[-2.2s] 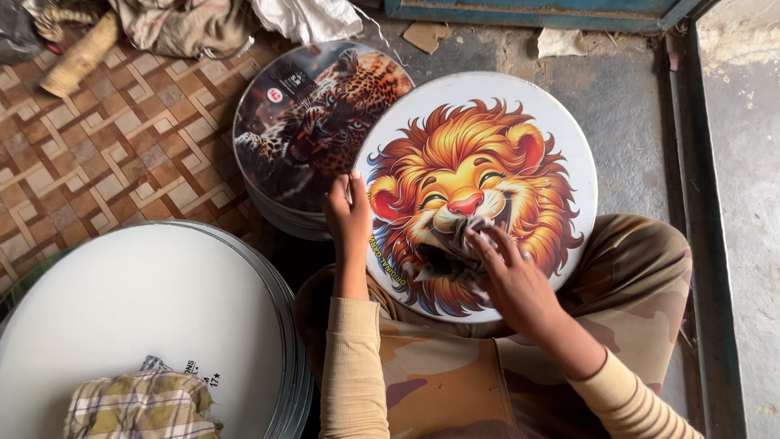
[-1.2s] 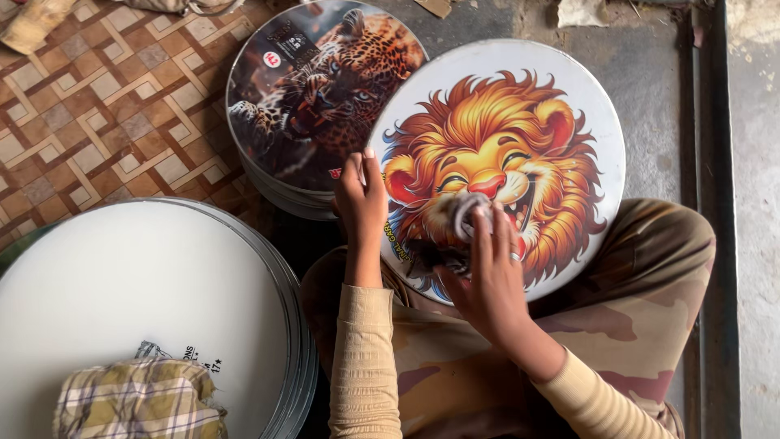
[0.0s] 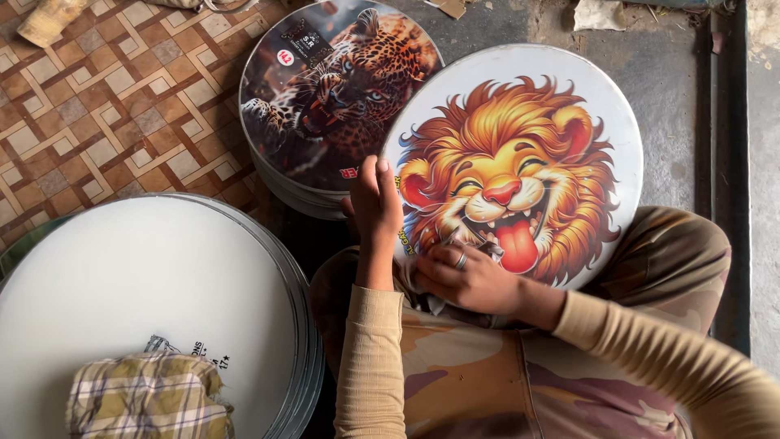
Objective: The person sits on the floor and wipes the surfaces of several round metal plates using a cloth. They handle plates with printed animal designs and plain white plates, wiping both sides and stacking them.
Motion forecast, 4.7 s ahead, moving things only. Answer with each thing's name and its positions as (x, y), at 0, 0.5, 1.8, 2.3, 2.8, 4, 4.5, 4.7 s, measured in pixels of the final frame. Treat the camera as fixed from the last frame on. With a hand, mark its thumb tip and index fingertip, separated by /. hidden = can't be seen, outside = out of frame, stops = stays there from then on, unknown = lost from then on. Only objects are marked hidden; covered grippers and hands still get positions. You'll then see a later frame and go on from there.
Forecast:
round plate with cartoon lion print: (509, 178) (519, 171) (531, 163) (523, 158) stops
small grey wiping cloth: (445, 262) (434, 202) (482, 266) (500, 180) (651, 36) (520, 232) (517, 215) (523, 206)
left hand: (384, 161)/(385, 168) (389, 184)/(393, 161) (404, 177)/(389, 148) (404, 177)/(389, 153) (406, 166)/(396, 160) (399, 160)/(387, 159) stops
right hand: (449, 273)/(427, 266) (458, 212)/(450, 192) (480, 282)/(463, 270) (505, 189)/(498, 172) (627, 76)/(646, 57) (546, 252)/(543, 207) (487, 258)/(514, 201) (497, 245)/(503, 205)

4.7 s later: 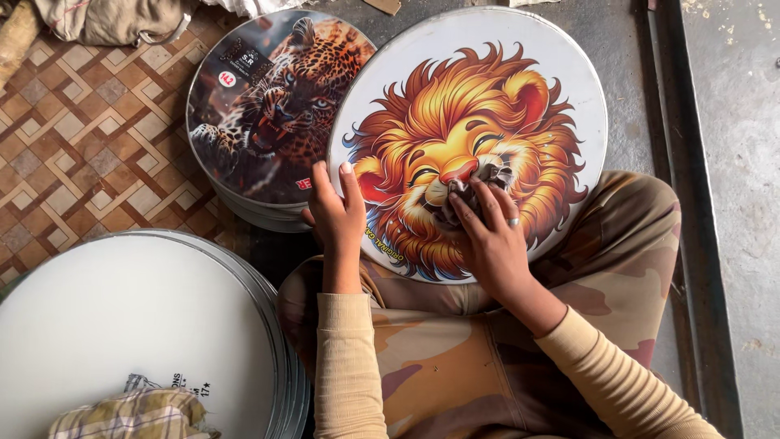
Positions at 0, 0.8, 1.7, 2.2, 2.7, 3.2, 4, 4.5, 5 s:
round plate with cartoon lion print: (468, 145) (471, 142) (467, 154) (465, 158) (466, 153) (468, 166) (468, 158) (348, 120) (447, 188)
small grey wiping cloth: (475, 193) (499, 195) (592, 131) (527, 253) (501, 256) (465, 153) (457, 224) (525, 183) (583, 156)
left hand: (346, 164)/(340, 168) (386, 168)/(341, 165) (390, 176)/(338, 168) (385, 176)/(334, 175) (389, 173)/(334, 172) (371, 166)/(337, 162) (361, 166)/(341, 167) (316, 231)/(299, 228) (503, 266)/(527, 254)
right hand: (457, 235)/(454, 195) (521, 217)/(496, 198) (579, 152)/(563, 132) (510, 281)/(485, 267) (494, 276)/(471, 263) (464, 184)/(450, 172) (446, 243)/(421, 226) (521, 198)/(525, 181) (574, 166)/(584, 150)

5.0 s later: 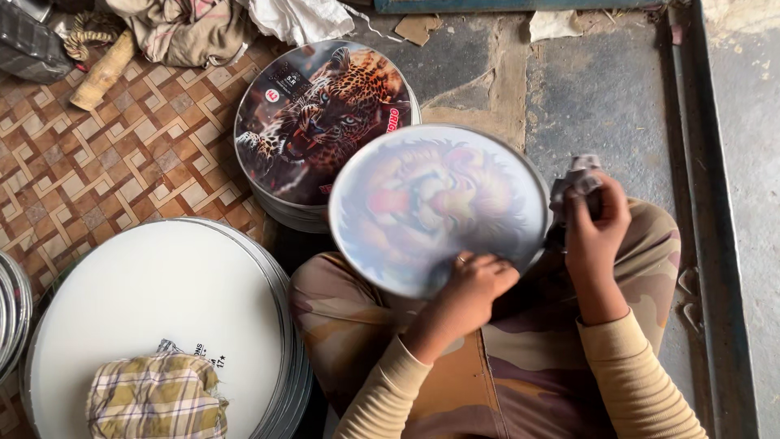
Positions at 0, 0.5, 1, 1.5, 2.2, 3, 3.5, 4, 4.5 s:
round plate with cartoon lion print: (439, 210) (432, 223) (451, 193) (453, 195) (449, 193) (443, 192) (450, 190) (453, 185) (451, 179)
small grey wiping cloth: (575, 189) (481, 226) (427, 285) (373, 114) (376, 232) (451, 79) (497, 119) (514, 147) (538, 240)
left hand: (487, 287)/(509, 277) (349, 181)/(313, 184) (321, 178)/(334, 185) (317, 196)/(341, 182) (308, 202)/(342, 198) (327, 204)/(339, 203) (335, 190)/(340, 200) (333, 192)/(340, 199) (334, 182)/(337, 197)
right hand: (567, 198)/(576, 183) (479, 247)/(472, 224) (426, 319)/(409, 310) (372, 144)/(372, 133) (383, 241)/(362, 232) (440, 128)/(438, 116) (495, 153)/(478, 134) (529, 199)/(506, 178) (534, 263)/(513, 252)

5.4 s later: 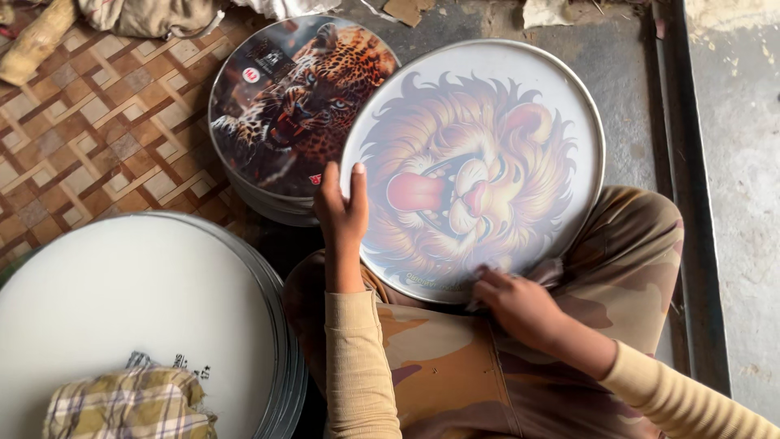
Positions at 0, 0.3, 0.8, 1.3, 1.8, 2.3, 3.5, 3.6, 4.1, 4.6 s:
round plate with cartoon lion print: (472, 172) (478, 171) (478, 166) (477, 172) (480, 170) (477, 172) (237, 103) (204, 46) outside hidden
small grey wiping cloth: (512, 280) (508, 282) (628, 157) (478, 123) (453, 154) (454, 154) (521, 162) (520, 161) (503, 177) (483, 172)
left hand: (358, 165)/(349, 186) (363, 163)/(352, 185) (389, 172)/(360, 176) (386, 175)/(358, 176) (387, 174)/(359, 176) (386, 176)/(359, 175) (235, 174)/(246, 172) (191, 156)/(201, 145) outside (298, 155)/(266, 139)
right hand: (493, 300)/(483, 291) (492, 303)/(475, 297) (594, 160)/(593, 157) (461, 140)/(453, 134) (455, 178)/(444, 133) (456, 184)/(435, 143) (518, 168)/(523, 146) (516, 164)/(522, 144) (495, 188)/(503, 168) (479, 173)/(482, 153)

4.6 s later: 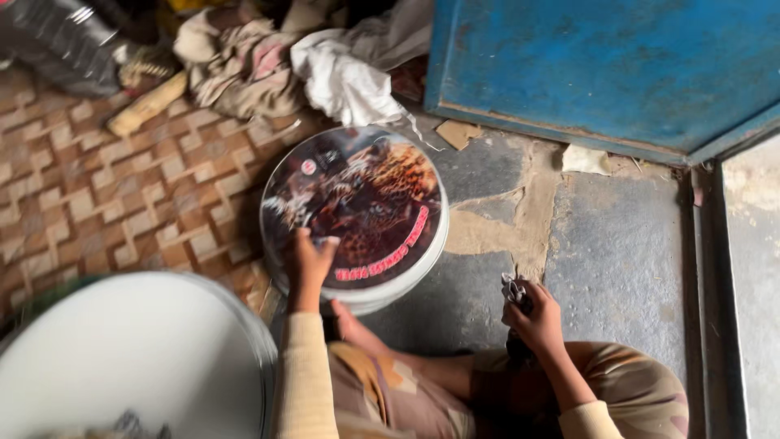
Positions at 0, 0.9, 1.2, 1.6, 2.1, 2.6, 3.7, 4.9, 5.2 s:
small grey wiping cloth: (516, 296) (516, 297) (507, 321) (499, 321) (496, 332) (496, 330) (503, 322) (509, 310) (516, 314)
round plate with leopard print: (351, 210) (380, 221) (422, 249) (421, 251) (452, 259) (450, 253) (442, 250) (415, 239) (423, 231)
left hand: (342, 241)/(317, 221) (403, 277)/(401, 258) (444, 300)/(442, 283) (431, 297)/(422, 281) (457, 312)/(456, 299) (477, 319)/(473, 309) (480, 313)/(472, 304) (406, 278)/(402, 279) (471, 305)/(471, 296)
right hand: (511, 297)/(517, 278) (511, 301)/(515, 284) (499, 297)/(494, 308) (494, 296)/(485, 308) (489, 301)/(475, 292) (495, 301)/(485, 293) (500, 300)/(489, 292) (500, 306)/(504, 300) (500, 312)/(508, 304)

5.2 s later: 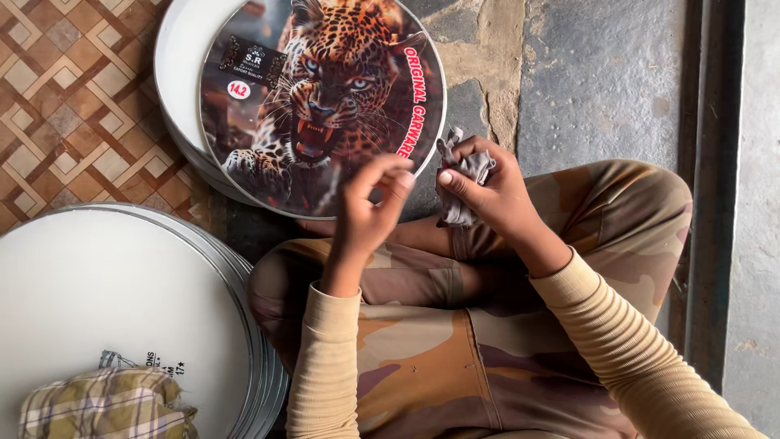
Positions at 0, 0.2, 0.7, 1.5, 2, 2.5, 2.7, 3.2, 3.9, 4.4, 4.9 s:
small grey wiping cloth: (462, 176) (457, 177) (456, 178) (458, 169) (457, 172) (491, 140) (495, 135) (531, 128) (580, 164) (587, 188) (553, 316)
round plate with leopard print: (323, 95) (323, 95) (323, 95) (323, 95) (323, 95) (331, 89) (327, 83) (374, 89) (374, 131) (414, 192) (374, 299)
left hand: (406, 176)/(406, 164) (426, 187)/(427, 174) (424, 190)/(427, 189) (434, 200)/(430, 199) (432, 207)/(428, 193) (404, 157)/(401, 123) (395, 149)/(390, 124) (182, 93)/(184, 132) (169, 186)/(171, 154) (234, 223)/(230, 197) (181, 261)/(97, 247)
right hand: (443, 177)/(453, 165) (437, 182)/(449, 169) (436, 192)/(450, 174) (437, 201)/(450, 168) (436, 200)/(449, 167) (478, 114)/(484, 115) (493, 103)/(496, 108) (546, 93)/(554, 78) (574, 133)/(571, 141) (575, 189)/(581, 178) (528, 331)/(534, 322)

